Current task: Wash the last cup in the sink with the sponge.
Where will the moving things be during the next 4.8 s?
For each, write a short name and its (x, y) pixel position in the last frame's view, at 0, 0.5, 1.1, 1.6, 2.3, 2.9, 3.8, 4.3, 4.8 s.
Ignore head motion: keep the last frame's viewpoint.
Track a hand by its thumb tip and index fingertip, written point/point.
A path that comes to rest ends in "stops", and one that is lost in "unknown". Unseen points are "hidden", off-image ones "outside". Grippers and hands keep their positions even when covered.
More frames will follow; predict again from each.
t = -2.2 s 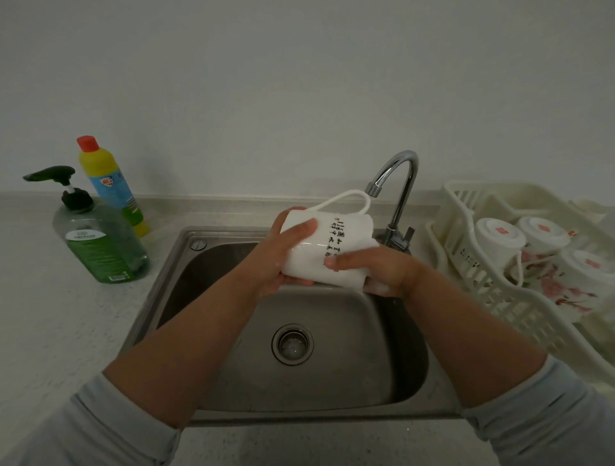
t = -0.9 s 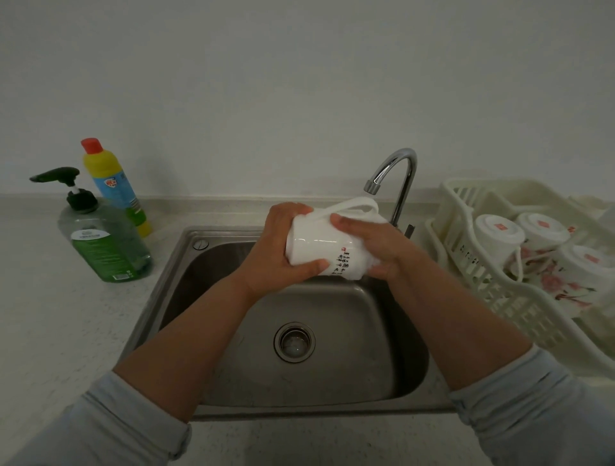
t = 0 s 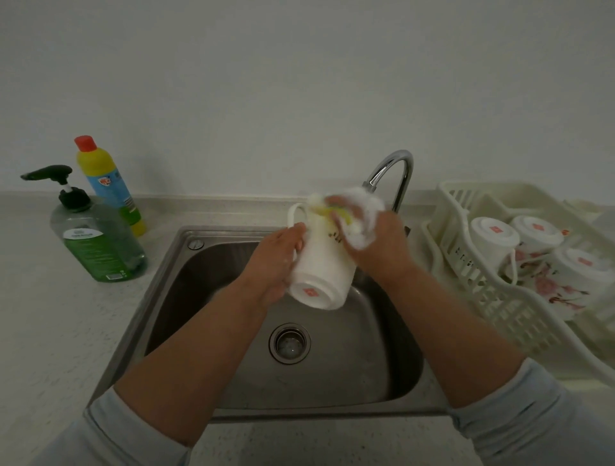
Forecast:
white floral mug: (324, 261) (327, 264) (318, 246) (306, 235) (313, 238) (316, 262) (314, 257) (329, 276) (327, 295)
yellow and green sponge: (336, 212) (339, 218) (328, 208) (316, 229) (338, 232) (347, 228) (353, 223) (355, 234) (337, 242)
left hand: (306, 228)/(306, 241) (297, 231)/(303, 243) (292, 212)/(307, 228) (286, 206)/(303, 223) (284, 220)/(292, 226) (290, 250)/(300, 250) (300, 263)/(312, 260) (293, 234)/(309, 249) (311, 242)/(315, 251)
right hand: (332, 209)/(326, 201) (324, 209)/(327, 209) (315, 220)/(320, 199) (301, 236)/(312, 213) (333, 232)/(331, 222) (333, 225)/(334, 212) (328, 219)/(339, 213) (333, 218)/(335, 231) (313, 234)/(320, 248)

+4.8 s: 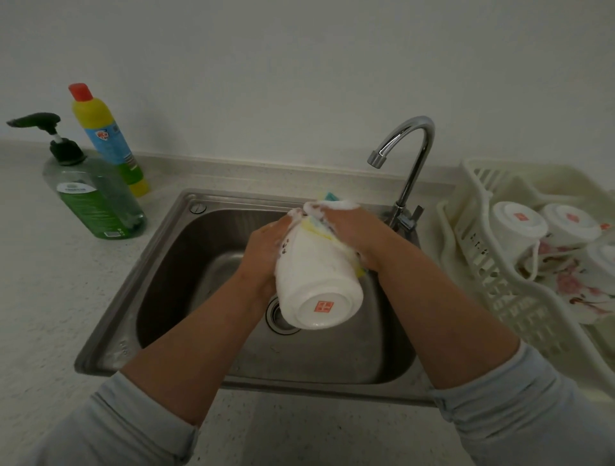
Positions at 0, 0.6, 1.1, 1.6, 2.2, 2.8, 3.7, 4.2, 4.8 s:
white floral mug: (316, 273) (296, 259) (304, 262) (315, 242) (317, 227) (325, 251) (305, 231) (279, 227) (243, 237)
yellow and green sponge: (332, 216) (300, 219) (322, 222) (333, 216) (345, 210) (338, 216) (331, 202) (286, 208) (277, 239)
left hand: (303, 214)/(309, 225) (276, 212)/(283, 219) (284, 214)/(291, 223) (310, 184)/(287, 212) (284, 178)/(279, 212) (335, 251)/(340, 233) (324, 252)/(327, 237) (310, 249)/(316, 233) (254, 253)/(251, 230)
right hand: (306, 206)/(312, 222) (303, 223)/(292, 217) (308, 226)/(306, 217) (330, 201)/(324, 205) (335, 196)/(328, 207) (333, 220)/(338, 212) (344, 202)/(326, 187) (297, 213)/(284, 198) (268, 225)/(260, 230)

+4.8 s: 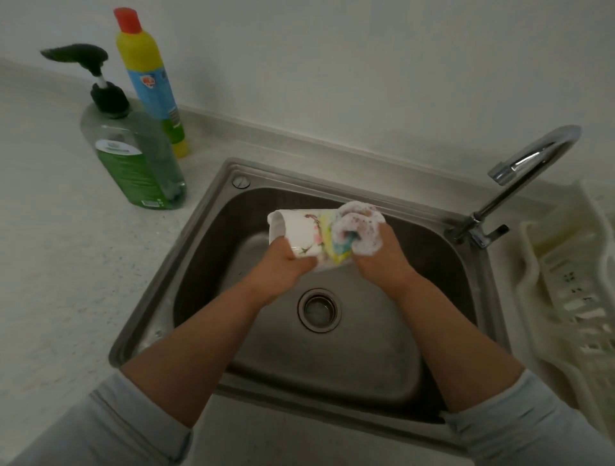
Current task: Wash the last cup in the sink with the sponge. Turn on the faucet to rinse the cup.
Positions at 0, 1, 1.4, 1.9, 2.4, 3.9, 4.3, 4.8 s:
white floral mug: (307, 236) (40, 239) (31, 242) (182, 234) (418, 277) (436, 253) (432, 252) (427, 255)
yellow and green sponge: (337, 238) (192, 228) (184, 225) (152, 233) stops
left hand: (321, 259)/(315, 228) (25, 240)/(38, 203) (2, 238)/(26, 208) (182, 231)/(183, 211) (406, 298)/(391, 289) (436, 244)/(420, 236) (432, 243)/(420, 238) (425, 245)/(417, 245)
right hand: (346, 231)/(334, 234) (175, 221)/(176, 233) (168, 225)/(170, 229) (245, 218)/(235, 224) (440, 253)/(428, 256) (512, 237)/(509, 235) (512, 223)/(505, 225) (505, 227)/(500, 230)

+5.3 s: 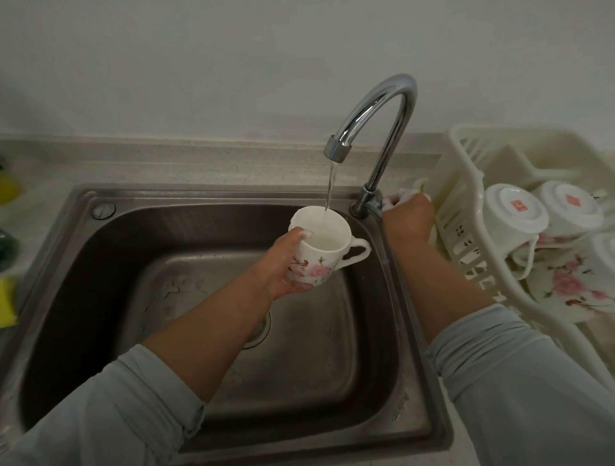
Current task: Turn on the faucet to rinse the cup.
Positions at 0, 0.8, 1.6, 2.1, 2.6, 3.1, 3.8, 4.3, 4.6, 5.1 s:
white floral mug: (318, 244) (308, 236) (305, 245) (306, 241) (310, 267) (314, 264) (311, 264) (297, 264) (301, 269) (305, 265)
left hand: (312, 235)/(308, 237) (300, 241)/(281, 220) (301, 225)/(288, 207) (299, 249)/(288, 215) (297, 250)/(306, 261) (296, 255)/(298, 250) (282, 241)/(301, 251) (270, 242)/(291, 250) (272, 245)/(270, 258) (275, 240)/(279, 250)
right hand: (390, 196)/(388, 199) (358, 211)/(359, 223) (320, 249)/(309, 231) (317, 257)/(317, 240) (317, 248)/(312, 248) (327, 251)/(324, 246) (323, 255)/(321, 249) (311, 250)/(307, 250) (315, 254)/(308, 256) (320, 249)/(311, 252)

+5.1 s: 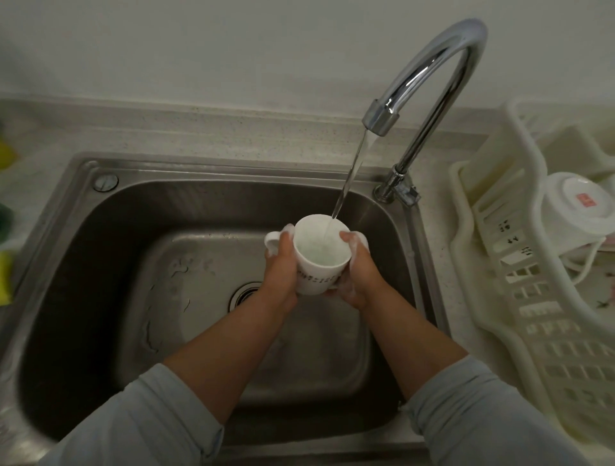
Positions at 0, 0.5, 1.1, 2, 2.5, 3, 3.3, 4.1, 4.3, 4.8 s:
white floral mug: (321, 253) (320, 263) (296, 259) (329, 209) (353, 218) (357, 227) (351, 263) (291, 256) (295, 235) (317, 222)
left hand: (290, 225)/(293, 235) (291, 231)/(304, 244) (273, 220)/(281, 241) (305, 235)/(311, 237) (325, 236)/(329, 262) (328, 249)/(341, 251) (320, 260)/(334, 271) (292, 236)/(272, 243) (286, 234)/(266, 236) (304, 247)/(294, 214)
right hand: (339, 237)/(328, 238) (341, 242)/(322, 250) (316, 238)/(283, 253) (345, 181)/(325, 183) (371, 186)/(354, 188) (384, 192)/(371, 199) (366, 217)/(356, 235) (308, 242)/(292, 255) (301, 249)/(296, 244) (334, 237)/(334, 218)

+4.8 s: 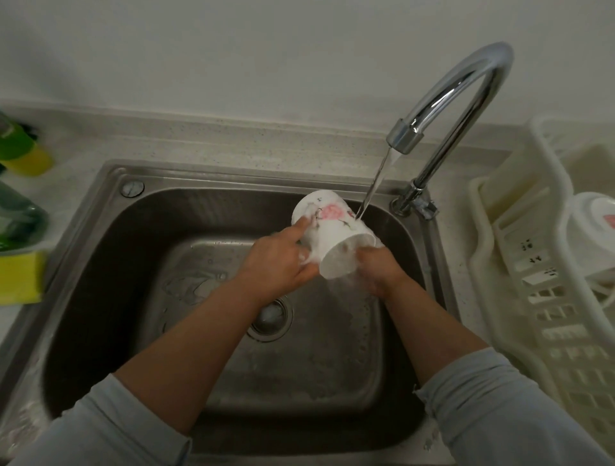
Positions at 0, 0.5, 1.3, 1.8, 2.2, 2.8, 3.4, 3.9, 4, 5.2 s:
white floral mug: (333, 233) (337, 242) (331, 257) (336, 259) (349, 236) (354, 272) (312, 271) (315, 239) (315, 233) (370, 210)
left hand: (321, 258)/(312, 225) (311, 283)/(292, 286) (309, 275)/(312, 238) (313, 251)/(314, 257) (311, 247)/(308, 265) (326, 271)/(335, 270) (293, 266)/(288, 269) (299, 255)/(286, 231) (299, 252)/(282, 219) (341, 229)/(352, 227)
right hand: (350, 249)/(350, 229) (349, 255)/(348, 238) (345, 255)/(342, 226) (358, 239)/(341, 250) (365, 221)/(356, 214) (375, 242)/(361, 255) (340, 253)/(311, 267) (341, 225)/(311, 224) (342, 221)/(311, 218) (404, 186)/(387, 193)

